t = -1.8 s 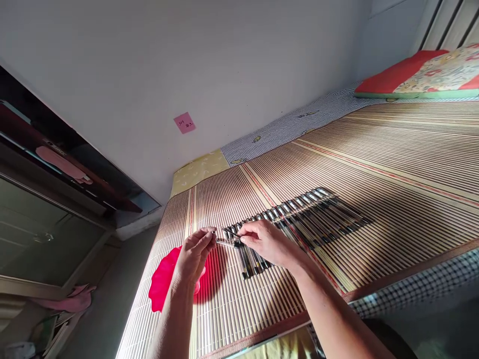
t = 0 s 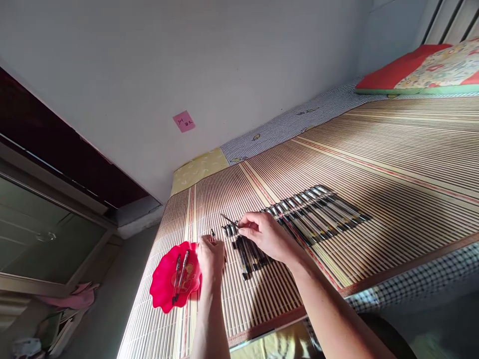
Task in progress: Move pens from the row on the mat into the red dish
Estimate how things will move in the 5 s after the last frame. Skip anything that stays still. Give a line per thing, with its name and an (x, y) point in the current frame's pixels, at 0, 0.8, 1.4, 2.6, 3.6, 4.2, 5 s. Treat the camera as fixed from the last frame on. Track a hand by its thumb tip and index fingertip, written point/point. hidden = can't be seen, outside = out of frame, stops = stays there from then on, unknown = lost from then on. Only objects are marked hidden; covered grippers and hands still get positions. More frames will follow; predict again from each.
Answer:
black and clear gel pen: (213, 237) (221, 257) (219, 259) (217, 273) (220, 274) (221, 266) (151, 276)
left hand: (219, 241)/(214, 237) (222, 262)/(227, 256) (220, 265)/(224, 256) (224, 267)/(230, 261) (225, 268)/(231, 263) (233, 266)/(233, 263) (160, 279)/(166, 270)
right hand: (239, 230)/(239, 234) (221, 229)/(222, 231) (219, 232)/(220, 235) (219, 236)/(219, 243) (218, 241)/(224, 244) (216, 244)/(226, 248) (222, 232)/(221, 230)

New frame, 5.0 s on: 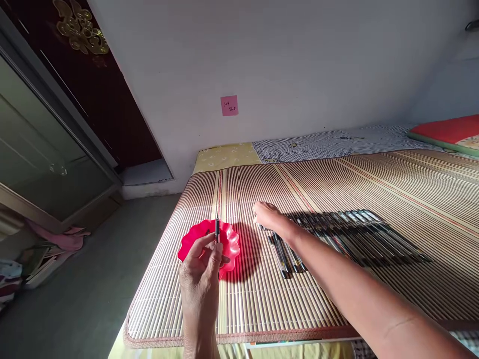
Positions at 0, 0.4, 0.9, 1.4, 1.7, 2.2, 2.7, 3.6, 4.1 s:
black and clear gel pen: (217, 235) (228, 236) (272, 242) (279, 243) (281, 245) (249, 233) (229, 242) stops
black and clear gel pen: hidden hidden hidden hidden hidden (291, 247) (291, 247) (291, 247) (280, 243)
clear and black pen cap: (254, 222) (246, 224) (298, 212) (284, 229) (282, 235) hidden hidden hidden hidden
left hand: (222, 241)/(218, 236) (232, 242)/(229, 236) (267, 250)/(265, 245) (272, 250)/(267, 246) (279, 249)/(272, 254) (245, 244)/(241, 237) (261, 249)/(264, 240) (278, 257)/(278, 246) (266, 260)/(266, 246)
right hand: (253, 221)/(253, 218) (247, 228)/(247, 228) (303, 209)/(298, 206) (285, 225)/(282, 226) (281, 229)/(281, 229) (285, 223)/(280, 222) (288, 237)/(282, 243) (289, 241)/(281, 245) (285, 239)/(282, 242)

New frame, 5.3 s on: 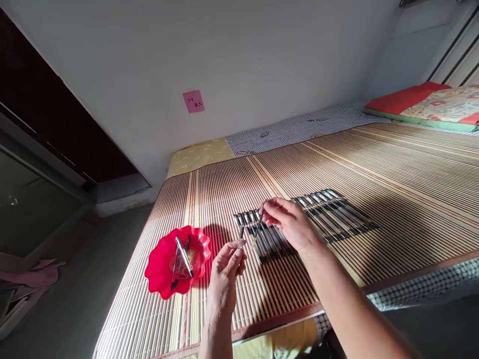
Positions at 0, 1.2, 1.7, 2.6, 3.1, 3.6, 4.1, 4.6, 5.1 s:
black and clear gel pen: (241, 239) (251, 242) (248, 247) (256, 259) (259, 260) (260, 264) (247, 259) (168, 251) (173, 249)
left hand: (243, 247)/(245, 245) (248, 252)/(252, 250) (250, 251)/(255, 258) (259, 256)/(266, 259) (260, 255)/(268, 260) (265, 259)/(266, 266) (257, 256)/(250, 262) (180, 253)/(189, 252) (187, 252)/(195, 254)
right hand: (261, 206)/(260, 209) (263, 207)/(260, 212) (252, 219)/(244, 223) (259, 213)/(249, 223) (257, 219)/(251, 226) (252, 224)/(253, 236) (246, 222)/(244, 232) (240, 214)/(235, 217) (234, 225)/(230, 228)

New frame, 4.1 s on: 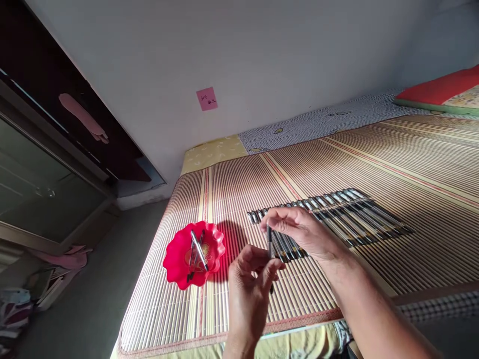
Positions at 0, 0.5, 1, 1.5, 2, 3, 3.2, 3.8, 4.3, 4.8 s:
black and clear gel pen: (269, 255) (181, 246) (181, 246) (226, 243) (246, 238) (215, 235) (197, 236) (201, 243) (198, 244) (200, 250)
clear and black pen cap: (251, 217) (251, 217) (244, 220) (271, 211) (261, 215) hidden hidden hidden hidden hidden
left hand: (276, 254)/(268, 259) (198, 246)/(206, 245) (205, 245)/(211, 247) (236, 245)/(238, 251) (247, 246)/(248, 250) (217, 245)/(219, 251) (196, 247)/(198, 251) (198, 248)/(193, 251) (192, 248)/(188, 249) (219, 247)/(215, 245)
right hand: (265, 219)/(262, 229) (254, 211)/(249, 214) (248, 222)/(244, 225) (270, 216)/(271, 207) (262, 217)/(259, 205) (265, 216)/(259, 203) (277, 207)/(274, 204) (280, 205)/(276, 208) (284, 204)/(278, 208) (302, 193)/(294, 196)

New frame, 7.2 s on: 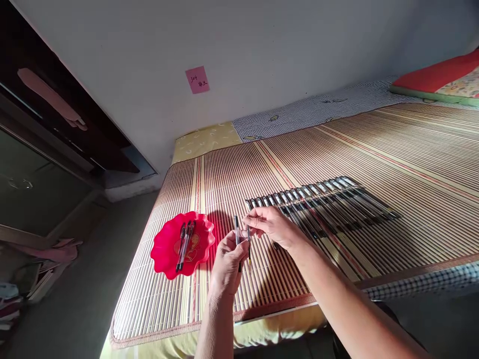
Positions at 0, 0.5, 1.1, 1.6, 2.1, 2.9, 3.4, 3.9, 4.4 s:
black and clear gel pen: (238, 239) (243, 230) (247, 233) (253, 230) (253, 234) (256, 239) (256, 239) (256, 244) (242, 239)
thin pen refill: (249, 242) (270, 199) (270, 200) (264, 207) hidden hidden hidden hidden hidden
left hand: (252, 238)/(248, 237) (248, 235)/(254, 231) (251, 239)/(256, 231) (252, 237)/(258, 233) (252, 236)/(261, 235) (256, 237)/(264, 235) (256, 238)/(265, 235) (259, 238)/(265, 241) (244, 233)/(244, 236)
right hand: (239, 220)/(245, 224) (285, 179)/(281, 181) (283, 181)/(281, 180) (263, 199)/(259, 201) (255, 211)/(247, 214) (258, 209)/(251, 213) (256, 212)/(253, 217) (251, 214)/(252, 218) (256, 204)/(253, 209)

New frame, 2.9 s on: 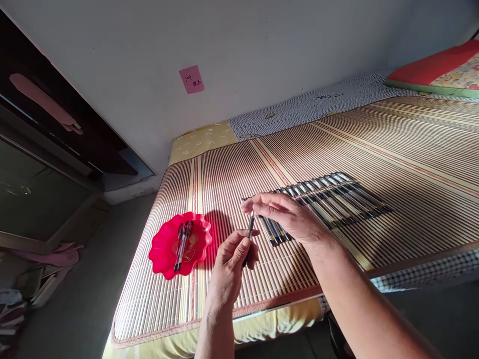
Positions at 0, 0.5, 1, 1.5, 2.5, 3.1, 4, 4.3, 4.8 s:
black and clear gel pen: (249, 237) (249, 238) (249, 243) (236, 238) (211, 228) (242, 228) (239, 228) (209, 221) (190, 233)
clear and black pen cap: hidden hidden hidden hidden (237, 238) (259, 194) (240, 216) hidden hidden
left hand: (250, 236)/(258, 233) (250, 236)/(259, 233) (253, 237)/(259, 239) (238, 232)/(239, 235) (213, 232)/(215, 234) (243, 235)/(243, 236) (243, 238)/(243, 238) (213, 235)/(212, 235) (187, 234)/(184, 232)
right hand: (250, 208)/(244, 213) (248, 211)/(246, 217) (244, 214)/(246, 218) (249, 203)/(247, 208) (242, 237)/(238, 243) (261, 189)/(262, 184) (238, 214)/(237, 208) (249, 205)/(247, 195) (271, 206)/(268, 211)

